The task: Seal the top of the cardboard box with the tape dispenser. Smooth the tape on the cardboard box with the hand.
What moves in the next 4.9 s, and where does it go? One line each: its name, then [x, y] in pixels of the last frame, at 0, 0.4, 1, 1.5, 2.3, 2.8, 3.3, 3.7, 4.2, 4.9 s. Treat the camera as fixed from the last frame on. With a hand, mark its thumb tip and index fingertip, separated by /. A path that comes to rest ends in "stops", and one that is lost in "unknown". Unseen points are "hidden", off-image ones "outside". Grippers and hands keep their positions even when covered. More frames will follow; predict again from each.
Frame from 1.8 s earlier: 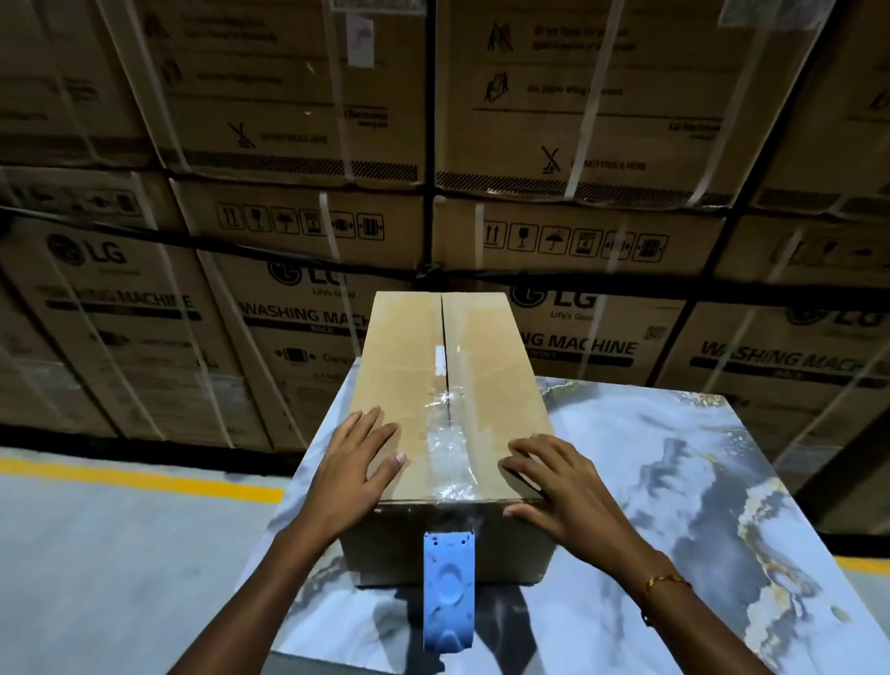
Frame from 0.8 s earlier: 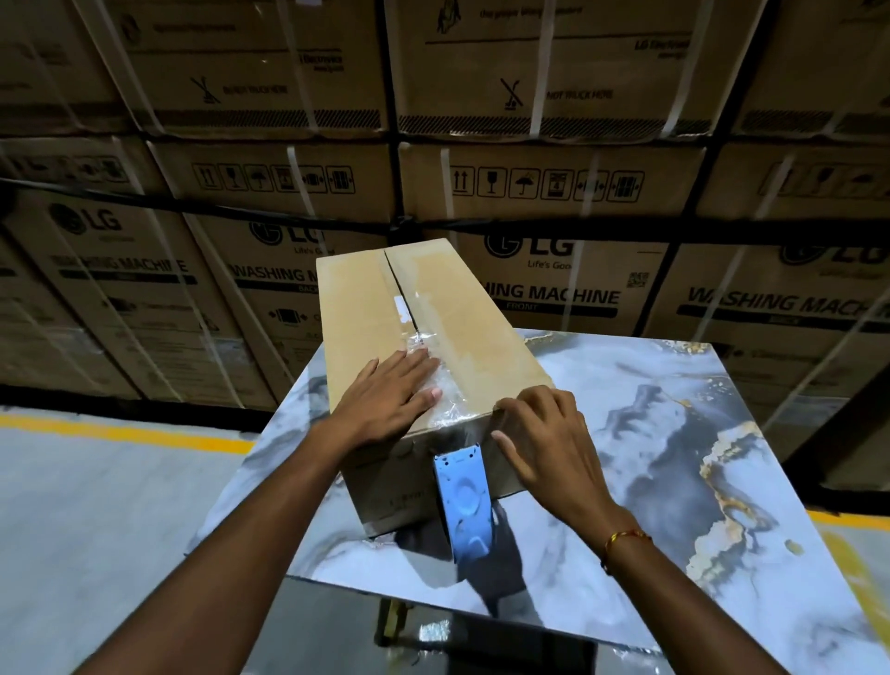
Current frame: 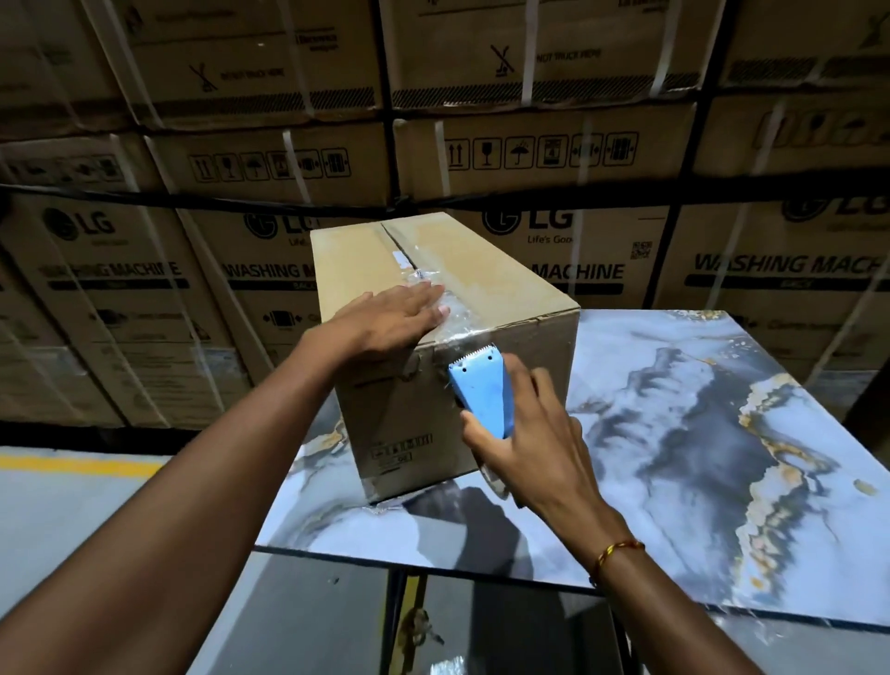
small brown cardboard box: [438, 348] [437, 360] [438, 375] [437, 373] [439, 375] [434, 371] stops
blue tape dispenser with tape roll: [489, 415] [497, 478] [506, 503] [517, 515] [590, 539] [575, 571] stops
left hand: [443, 308]/[441, 282] [448, 307]/[445, 281] [446, 351]/[453, 312] [468, 359]/[440, 303] [445, 358]/[426, 302] [444, 362]/[427, 300] [446, 360]/[426, 301] [447, 362]/[430, 299] [449, 365]/[429, 301] [442, 394]/[428, 300]
right hand: [464, 413]/[498, 356] [481, 444]/[514, 392] [480, 438]/[504, 411] [474, 433]/[486, 422] [562, 465]/[588, 492] [486, 344]/[480, 374] [458, 333]/[464, 384] [465, 356]/[486, 400] [471, 334]/[496, 312] [467, 385]/[480, 313]

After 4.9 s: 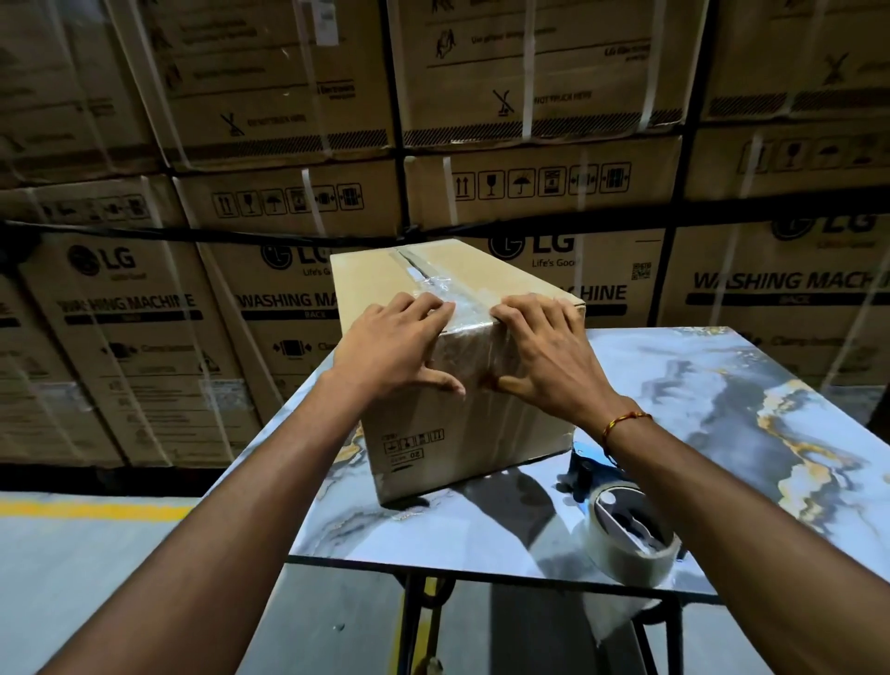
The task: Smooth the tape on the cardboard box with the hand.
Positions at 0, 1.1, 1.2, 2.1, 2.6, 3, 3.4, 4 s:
left hand: [465, 389]/[448, 302] [453, 361]/[402, 329] [440, 366]/[399, 331] [417, 329]/[415, 308] [423, 332]/[417, 305] [434, 357]/[409, 325] [453, 312]/[446, 317] [451, 304]/[451, 294]
right hand: [487, 384]/[497, 313] [484, 339]/[472, 312] [484, 345]/[470, 309] [466, 341]/[475, 320] [435, 377]/[482, 328] [482, 349]/[488, 309] [481, 347]/[491, 309] [474, 339]/[490, 313]

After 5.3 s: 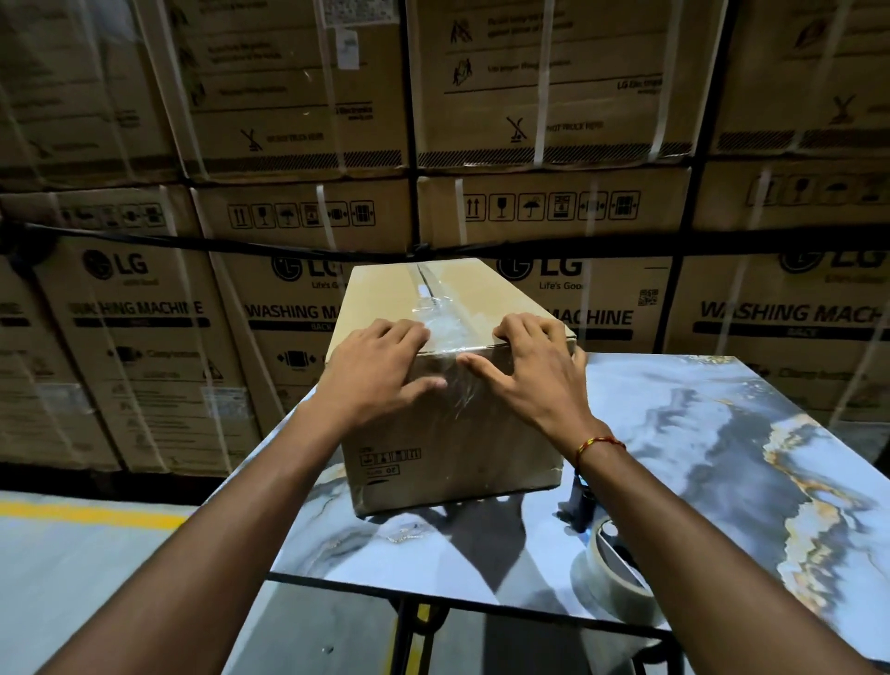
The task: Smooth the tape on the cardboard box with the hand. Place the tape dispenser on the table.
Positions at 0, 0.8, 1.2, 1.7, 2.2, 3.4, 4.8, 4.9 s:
small brown cardboard box: [449, 384] [449, 384] [448, 383] [432, 368] [414, 367] [412, 374] stops
blue tape dispenser with tape roll: [612, 561] [612, 561] [612, 561] [612, 561] [612, 561] [633, 582] [599, 551] [599, 550]
left hand: [447, 378]/[424, 337] [450, 387]/[426, 328] [452, 413]/[426, 334] [415, 369]/[411, 321] [382, 364]/[385, 317] [585, 519]/[574, 477] [565, 498]/[540, 445] [565, 490]/[542, 441]
right hand: [464, 353]/[498, 343] [464, 374]/[496, 340] [461, 396]/[495, 333] [468, 378]/[473, 319] [491, 382]/[483, 333] [654, 548]/[659, 552] [588, 571]/[593, 574] [590, 577]/[596, 582]

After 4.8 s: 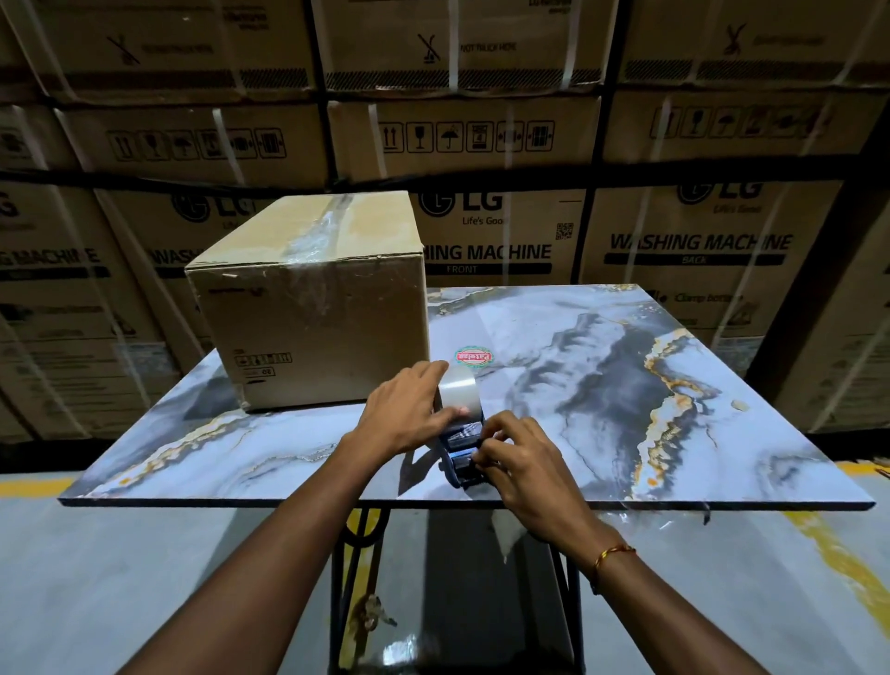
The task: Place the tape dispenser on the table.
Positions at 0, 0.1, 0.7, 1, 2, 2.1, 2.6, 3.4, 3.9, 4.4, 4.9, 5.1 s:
blue tape dispenser with tape roll: [460, 427] [461, 425] [467, 428] [461, 428] [457, 436] [456, 437] [452, 440] stops
left hand: [465, 405]/[447, 362] [465, 398]/[448, 359] [457, 367]/[451, 363] [440, 416]/[446, 402] [468, 474]/[465, 479] [468, 473]/[465, 481] [444, 471]/[442, 482] [438, 485]/[435, 481] [439, 483]/[436, 494] [436, 494]/[436, 496] stops
right hand: [482, 462]/[485, 464] [484, 467]/[486, 469] [486, 488]/[493, 493] [486, 481]/[489, 485] [526, 474]/[516, 460] [510, 479]/[504, 467] [477, 470]/[480, 473] [475, 481]/[478, 490] [472, 485]/[474, 497] [467, 482]/[476, 504] [467, 493]/[475, 505] [464, 497]/[494, 491]

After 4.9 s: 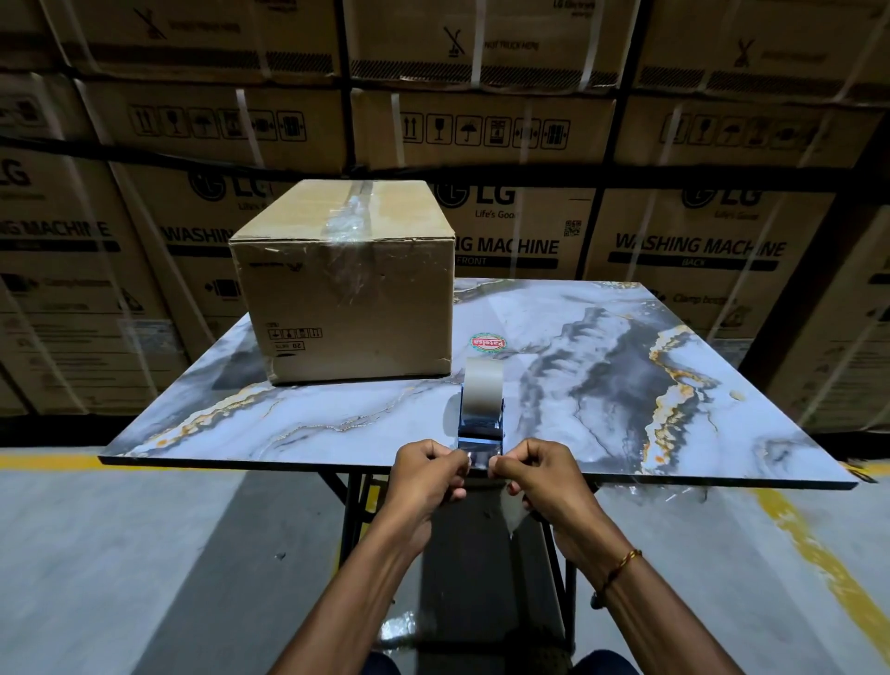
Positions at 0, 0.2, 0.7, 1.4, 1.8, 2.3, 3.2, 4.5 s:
left hand: [467, 463]/[463, 466] [468, 464]/[463, 466] [439, 470]/[422, 454] [489, 470]/[470, 451] [486, 472]/[466, 446] [488, 476]/[469, 449] [486, 476]/[469, 450] [481, 419]/[479, 414]
right hand: [492, 462]/[499, 473] [489, 465]/[518, 460] [513, 464]/[535, 450] [500, 459]/[525, 445] [505, 465]/[526, 436] [499, 459]/[518, 440] [502, 480]/[518, 450] [498, 428]/[500, 425]

